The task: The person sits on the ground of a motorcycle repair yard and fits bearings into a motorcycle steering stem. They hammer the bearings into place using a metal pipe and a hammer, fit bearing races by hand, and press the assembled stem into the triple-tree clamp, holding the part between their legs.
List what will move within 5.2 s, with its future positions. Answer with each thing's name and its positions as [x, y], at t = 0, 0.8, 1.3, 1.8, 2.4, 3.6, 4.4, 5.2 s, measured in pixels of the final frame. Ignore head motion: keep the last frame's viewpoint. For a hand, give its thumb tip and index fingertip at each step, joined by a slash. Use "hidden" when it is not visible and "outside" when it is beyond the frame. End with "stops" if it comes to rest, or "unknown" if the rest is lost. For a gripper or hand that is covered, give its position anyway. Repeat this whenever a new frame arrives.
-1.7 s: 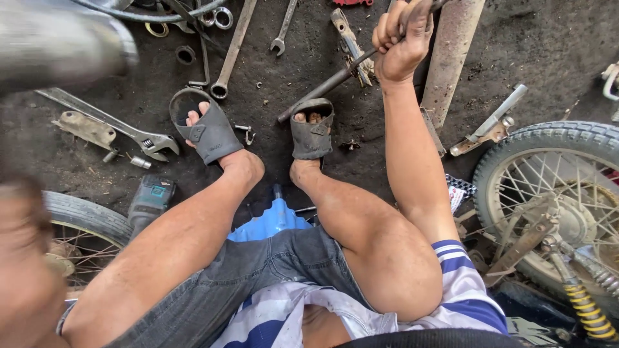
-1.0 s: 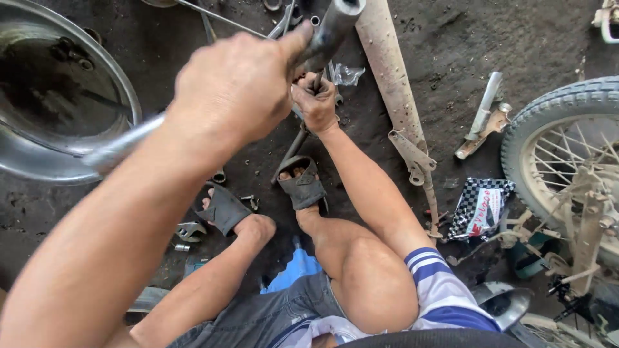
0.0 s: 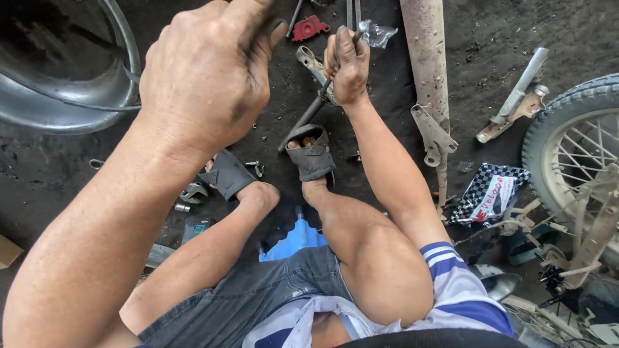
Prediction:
T-shaped metal pipe hammer: [263, 19] [136, 101] [70, 144] [147, 197] [110, 169] stops
long steel bolt: [353, 42] [342, 62] [397, 41] [339, 62] [367, 121] [395, 164] [363, 142] [377, 96]
rusty steering stem with triple clamp: [321, 95] [321, 95] [321, 95] [332, 89] [347, 114] [398, 126] [324, 123] [326, 82]
rusty brown bearing race: [322, 95] [322, 95] [322, 95] [316, 109] [322, 122] [258, 101] stops
left hand: [266, 27]/[279, 6] [203, 3]/outside [86, 197]/[56, 145] [154, 203]/[151, 192] [252, 157]/[235, 129] [293, 142]/[285, 93] [340, 127]/[333, 117] [260, 73]/[255, 65]
right hand: [345, 30]/[338, 60] [310, 60]/[322, 76] [370, 43]/[381, 47] [329, 75]/[343, 65] [360, 94]/[364, 96] [423, 108]/[400, 122] [367, 84]/[341, 98] [370, 99]/[367, 88]

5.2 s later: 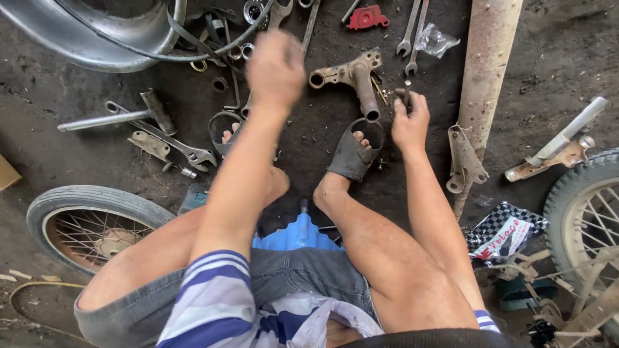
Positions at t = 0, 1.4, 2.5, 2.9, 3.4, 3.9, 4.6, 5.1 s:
long steel bolt: [407, 100] [386, 125] stops
shiny steel bearing race: hidden hidden [299, 21] [365, 29] [389, 37] [411, 52] [379, 95] [380, 88]
caged ball bearing ring: hidden hidden [293, 19] [360, 25] outside outside stops
left hand: [295, 49]/[292, 40] [259, 6]/[247, 3] [293, 35]/[292, 26] [356, 53]/[357, 38] outside outside [370, 96]/[373, 82] [363, 86]/[368, 75]
right hand: [398, 103]/[397, 91] [401, 111]/[406, 101] [406, 103]/[403, 97] [359, 52]/[365, 9] [396, 48]/[393, 16] [420, 56]/[419, 39] [392, 97]/[390, 83] [397, 91]/[395, 79]

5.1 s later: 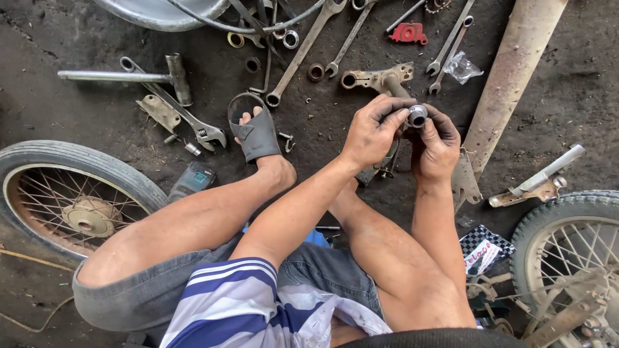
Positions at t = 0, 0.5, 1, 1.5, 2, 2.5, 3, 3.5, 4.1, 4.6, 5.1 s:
rusty steering stem with triple clamp: [389, 83] [389, 83] [392, 80] [390, 89] [390, 91] [388, 94] [387, 93] [393, 95] [399, 86] stops
shiny steel bearing race: [417, 116] [395, 83] [392, 82] [387, 85] [390, 85] [387, 87] [387, 88] [393, 90] [477, 144] [465, 138] [441, 119]
shiny steel bearing race: [290, 39] [290, 39] [285, 38] outside [357, 3] [362, 19] [391, 35] [382, 39] [390, 64] [428, 106] [430, 119]
left hand: [408, 111]/[416, 103] [306, 58]/[306, 45] [288, 49]/[277, 33] [323, 48]/[319, 46] [346, 15]/[350, 10] [346, 30]/[351, 23] [366, 48]/[387, 35] [365, 53]/[377, 42] [384, 72]/[380, 69] [418, 117]/[414, 106] [412, 115]/[415, 113]
right hand: [427, 122]/[425, 110] [401, 101]/[421, 80] [385, 99]/[402, 77] [385, 97]/[397, 81] [380, 96]/[395, 79] [384, 93]/[395, 79] [383, 96]/[394, 81] [390, 93]/[399, 83] [475, 165]/[467, 126] [471, 156]/[458, 121] [441, 130]/[438, 124]

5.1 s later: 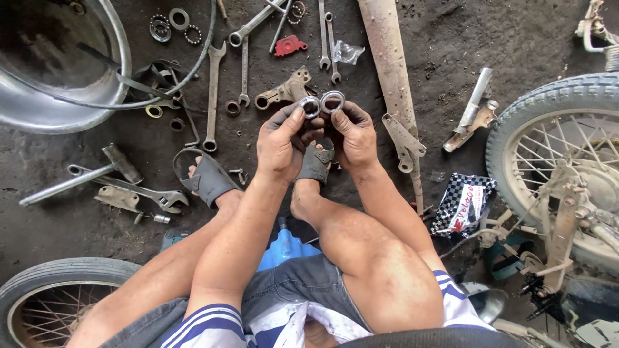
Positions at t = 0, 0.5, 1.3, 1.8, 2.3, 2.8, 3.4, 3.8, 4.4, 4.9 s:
shiny steel bearing race: [332, 102] [336, 103] [337, 111] [335, 118] [330, 124] [353, 111] [349, 119] [353, 122] [343, 124] [313, 126]
shiny steel bearing race: [309, 107] [316, 115] [327, 125] [329, 130] [313, 123] [194, 108] [331, 137] [334, 140] [325, 139] [311, 146]
rusty brown bearing race: [232, 108] [232, 108] [232, 108] [232, 108] [232, 108] [232, 108] [232, 108] [239, 97] [247, 110] [279, 124]
left hand: [300, 111]/[305, 108] [311, 123]/[312, 114] [328, 138]/[325, 127] [337, 141]/[331, 132] [312, 132]/[307, 125] [182, 110]/[182, 102] [258, 115]/[249, 102] [248, 105]/[239, 94] [252, 124]/[252, 100] [282, 138]/[280, 117]
right hand: [337, 110]/[334, 107] [340, 107]/[328, 106] [336, 113]/[325, 107] [331, 113]/[318, 107] [328, 119]/[316, 112] [348, 114]/[345, 101] [349, 119]/[341, 118] [352, 123]/[342, 121] [343, 123]/[334, 124] [313, 126]/[306, 125]

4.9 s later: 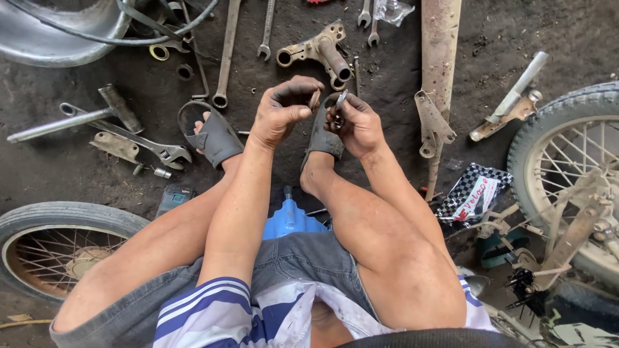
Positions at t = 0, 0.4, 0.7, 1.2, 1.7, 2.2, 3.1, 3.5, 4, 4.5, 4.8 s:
shiny steel bearing race: [341, 100] [337, 102] [341, 99] [343, 100] [344, 101] [352, 98] [378, 98] [367, 94] [357, 99] [346, 106] [347, 106]
shiny steel bearing race: [336, 122] [334, 124] [336, 120] [335, 121] [337, 123] [340, 122] [357, 118] [348, 111] [336, 106] [345, 104] [343, 105]
rusty brown bearing race: [314, 100] [327, 113] [333, 116] [337, 115] [339, 119] [333, 116] hidden hidden hidden hidden hidden
left hand: [309, 113]/[311, 87] [320, 126]/[323, 104] [326, 127]/[328, 108] [328, 128]/[332, 109] [330, 131]/[334, 112] [322, 120]/[327, 101] [349, 131]/[351, 121] [344, 125]/[345, 116] [328, 113]/[329, 111] [340, 113]/[342, 108] [340, 117]/[341, 112]
right hand: [343, 100]/[334, 97] [340, 101]/[332, 95] [344, 99]/[335, 95] [344, 101]/[335, 97] [345, 104]/[336, 99] [354, 100]/[344, 93] [376, 97]/[369, 96] [370, 98]/[362, 88] [361, 111]/[359, 102] [334, 118]/[341, 113] [334, 119]/[341, 111]

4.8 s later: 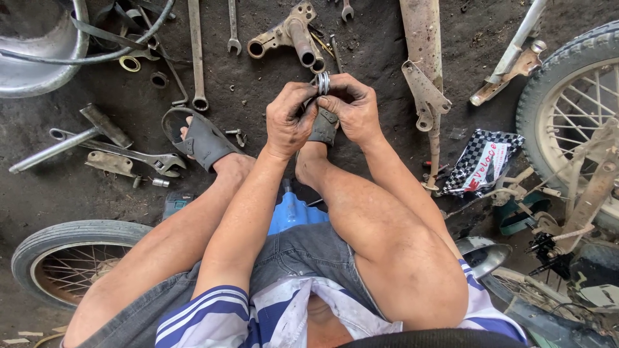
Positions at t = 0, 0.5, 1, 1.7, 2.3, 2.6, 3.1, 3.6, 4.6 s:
shiny steel bearing race: [326, 83] [326, 84] [328, 83] [324, 87] [323, 87] [324, 86] [319, 86] [309, 63] [295, 25]
shiny steel bearing race: [320, 83] [320, 84] [322, 83] [318, 87] [317, 87] [318, 86] [293, 76] hidden hidden
left hand: [319, 97]/[318, 92] [314, 96]/[311, 86] [278, 82]/[296, 73] [291, 95]/[295, 74] [295, 112]/[302, 79] [297, 111]/[303, 80] [283, 77]/[285, 79] outside outside
right hand: [315, 100]/[321, 90] [316, 99]/[326, 92] [318, 96]/[328, 90] [314, 99]/[324, 93] [313, 100]/[324, 94] [311, 100]/[323, 94] [313, 100]/[322, 94] [299, 83]/[308, 45] [295, 40]/[296, 20]

